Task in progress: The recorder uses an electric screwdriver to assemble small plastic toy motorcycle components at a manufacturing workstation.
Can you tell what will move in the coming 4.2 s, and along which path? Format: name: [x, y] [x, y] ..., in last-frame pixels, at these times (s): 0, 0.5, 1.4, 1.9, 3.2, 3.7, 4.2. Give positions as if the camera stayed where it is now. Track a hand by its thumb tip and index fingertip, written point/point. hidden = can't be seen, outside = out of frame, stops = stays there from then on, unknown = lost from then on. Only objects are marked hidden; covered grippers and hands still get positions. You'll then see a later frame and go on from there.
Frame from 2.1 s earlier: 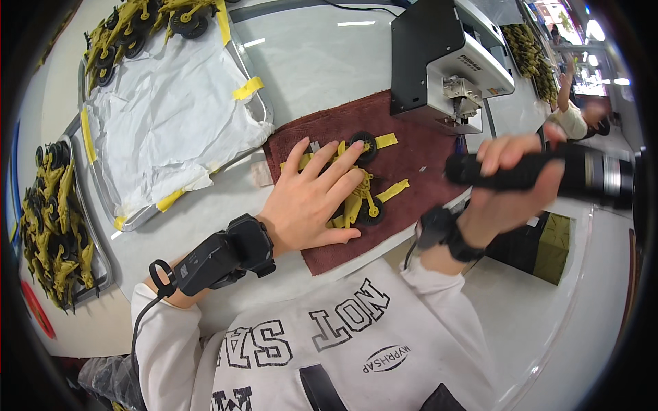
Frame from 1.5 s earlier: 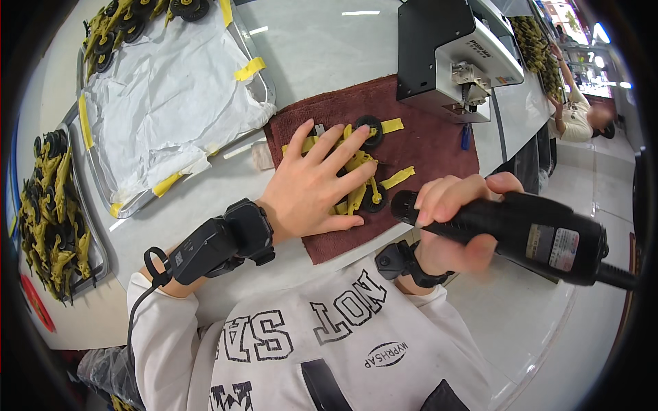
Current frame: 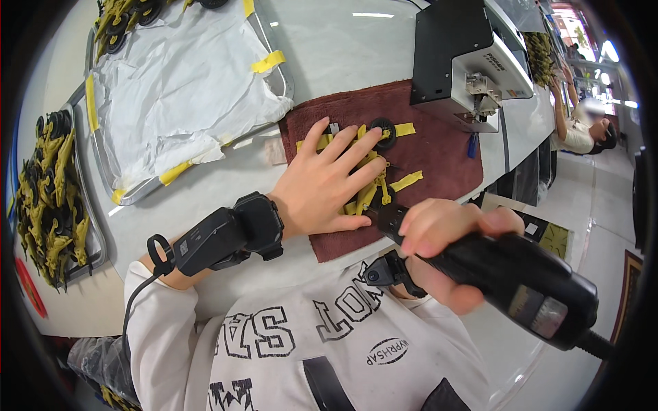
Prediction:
black electric screwdriver: [488, 269] [486, 263] [505, 159] [509, 168] [506, 150] [512, 166] [584, 152]
yellow toy motorcycle: [113, 18] [113, 18] [113, 18] [113, 18] [99, 28] [359, 163] [364, 163]
left hand: [354, 214]/[382, 163] [368, 216]/[385, 163] unknown
right hand: [439, 316]/[497, 219] [436, 296]/[459, 205] [487, 146]/[483, 127] [476, 152]/[517, 142] [466, 142]/[478, 135] [485, 148]/[498, 145] [579, 132]/[586, 136]

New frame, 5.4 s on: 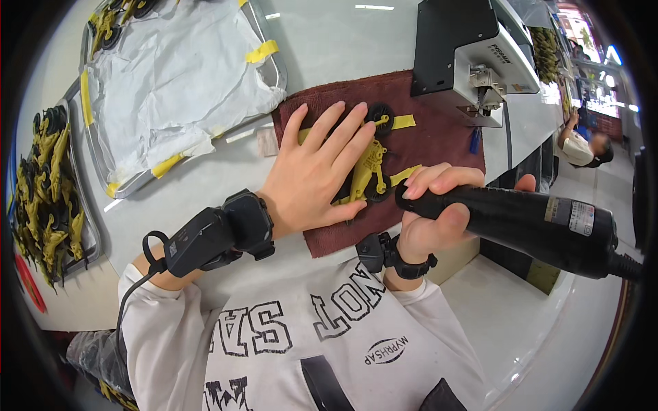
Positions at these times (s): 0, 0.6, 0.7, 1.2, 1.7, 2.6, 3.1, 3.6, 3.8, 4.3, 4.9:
black electric screwdriver: [509, 221] [595, 147] [581, 126] [529, 212] [517, 163] [557, 183] [583, 138] [526, 169] [508, 145] [523, 162] [543, 167]
left hand: [356, 202]/[371, 126] [358, 201]/[372, 127] [357, 201]/[370, 126] [357, 201]/[371, 126] [358, 203]/[374, 128] [355, 213]/[380, 153] [357, 214]/[382, 157] [350, 213]/[379, 157] [347, 214]/[374, 160] [356, 210]/[378, 155] [371, 212]/[378, 153]
right hand: [465, 217]/[524, 177] [593, 114]/[586, 103] [564, 91]/[590, 113] [514, 211]/[562, 153] [454, 135]/[523, 117] [543, 155]/[581, 146] [562, 102]/[590, 119] [482, 146]/[552, 109] [427, 117]/[513, 81] [516, 151]/[548, 115] [577, 184]/[572, 121]

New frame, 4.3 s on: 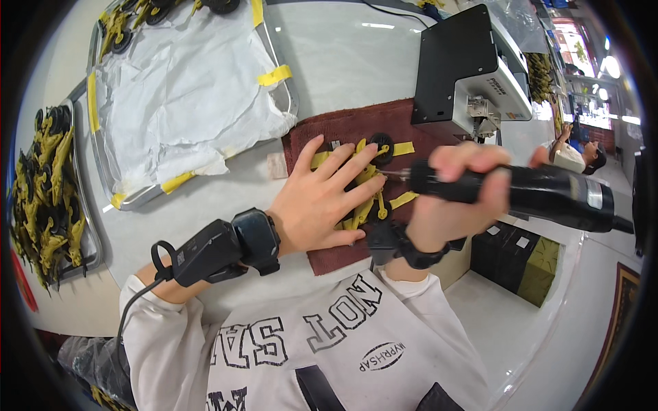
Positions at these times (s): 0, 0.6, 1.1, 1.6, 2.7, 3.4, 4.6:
black electric screwdriver: [512, 190] [531, 192] [504, 205] [530, 224] [535, 193] [507, 119] [500, 252]
left hand: [356, 231]/[379, 179] [372, 234]/[381, 180] [384, 245]/[382, 229] [384, 241]/[397, 184] [354, 232]/[373, 175] [358, 233]/[372, 179] [356, 232]/[372, 159]
right hand: [507, 182]/[538, 145] [562, 206]/[560, 150] [541, 217]/[534, 140] [553, 238]/[562, 181] [525, 177]/[561, 146] [465, 102]/[502, 79] [502, 292]/[555, 202]

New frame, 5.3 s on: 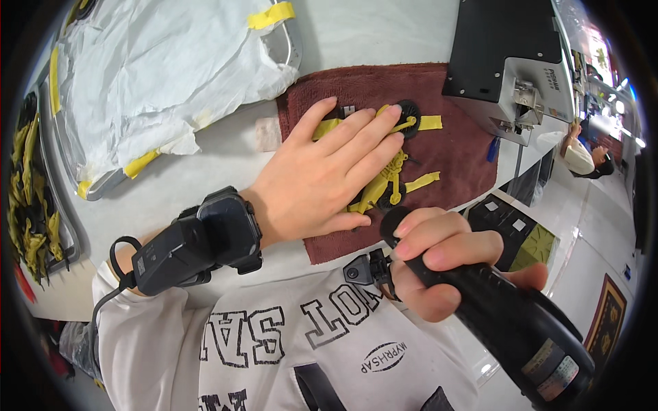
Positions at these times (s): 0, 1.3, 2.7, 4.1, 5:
black electric screwdriver: [488, 303] [548, 243] [526, 240] [579, 230] [582, 227]
yellow toy motorcycle: [381, 166] [521, 277] hidden hidden hidden
right hand: [428, 315]/[502, 264] [553, 228]/[572, 214] [520, 211]/[549, 208] [607, 272]/[614, 223] [603, 269]/[618, 227]

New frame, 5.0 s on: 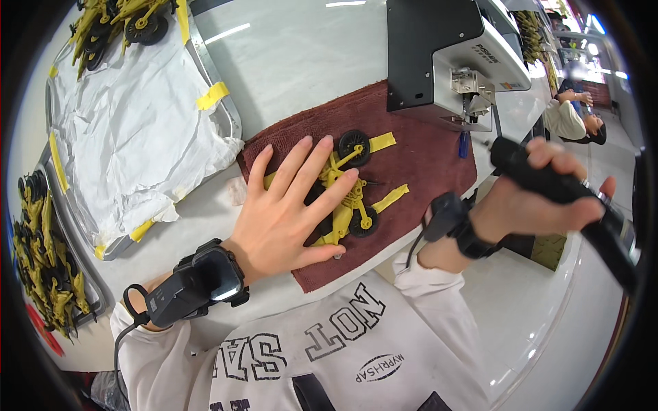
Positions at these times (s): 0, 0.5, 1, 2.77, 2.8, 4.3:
black electric screwdriver: [565, 193] [556, 177] [491, 291] [462, 318] [463, 318] [487, 279]
left hand: [339, 247]/[350, 177] [339, 245]/[348, 172] [337, 246]/[353, 175] [331, 245]/[358, 176] [330, 245]/[358, 176] [360, 298]/[380, 261]
right hand: [599, 231]/[610, 176] [592, 190]/[581, 132] [473, 350]/[554, 245] [418, 363]/[515, 268] [409, 359]/[511, 268] [562, 278]/[557, 180]

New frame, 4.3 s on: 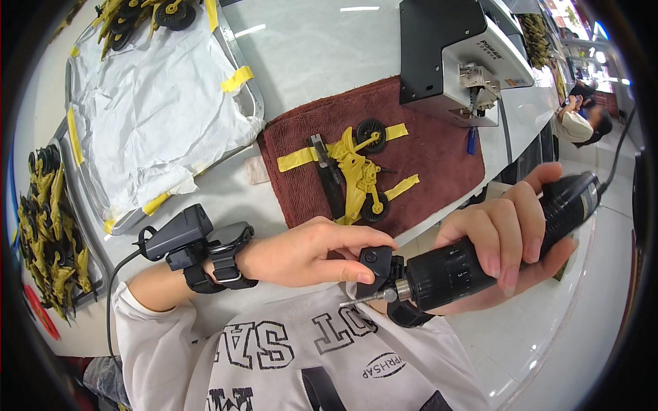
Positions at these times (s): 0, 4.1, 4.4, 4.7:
left hand: [372, 279]/[392, 245] [429, 348]/[437, 346] [433, 353]/[441, 352] [421, 340]/[428, 339]

